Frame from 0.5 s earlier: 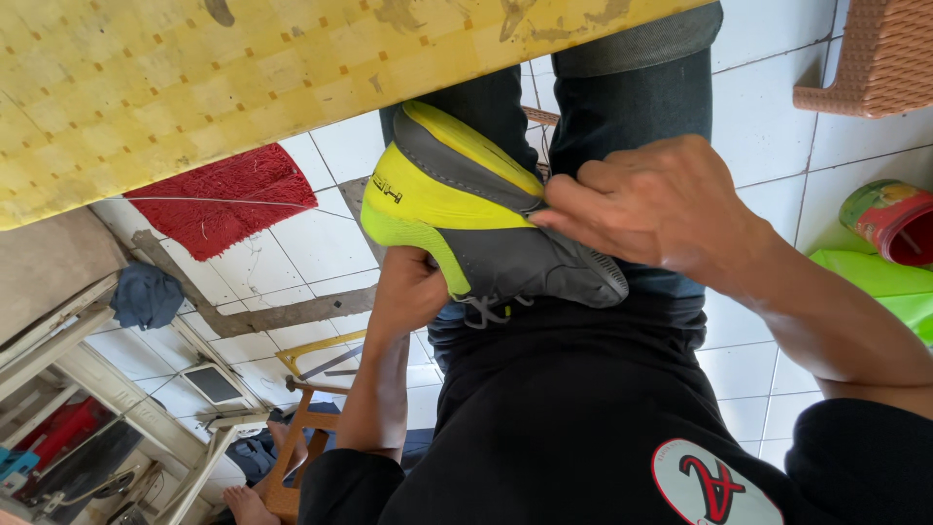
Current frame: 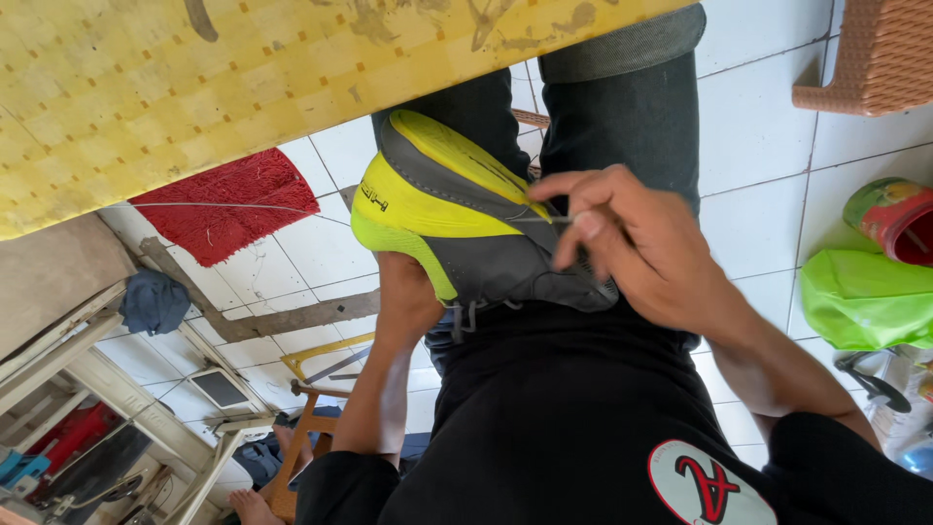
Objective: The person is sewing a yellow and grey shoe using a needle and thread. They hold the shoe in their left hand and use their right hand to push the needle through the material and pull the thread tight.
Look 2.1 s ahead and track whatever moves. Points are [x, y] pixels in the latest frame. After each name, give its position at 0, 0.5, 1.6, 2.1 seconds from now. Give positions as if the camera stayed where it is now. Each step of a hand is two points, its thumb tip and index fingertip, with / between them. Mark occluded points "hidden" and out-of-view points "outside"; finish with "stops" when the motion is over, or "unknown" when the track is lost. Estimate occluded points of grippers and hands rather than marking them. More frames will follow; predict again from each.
sewing needle: [557, 220] [522, 231] [571, 249] hidden
thin grey thread: [520, 216] [516, 237] [533, 237] [512, 234]
left hand: [473, 241]/[459, 207] [469, 250]/[439, 207] [478, 264]/[450, 215] [383, 237]/[390, 204]
right hand: [584, 212]/[566, 221] [556, 229]/[537, 234] [611, 251]/[615, 278] [512, 277]/[556, 239]

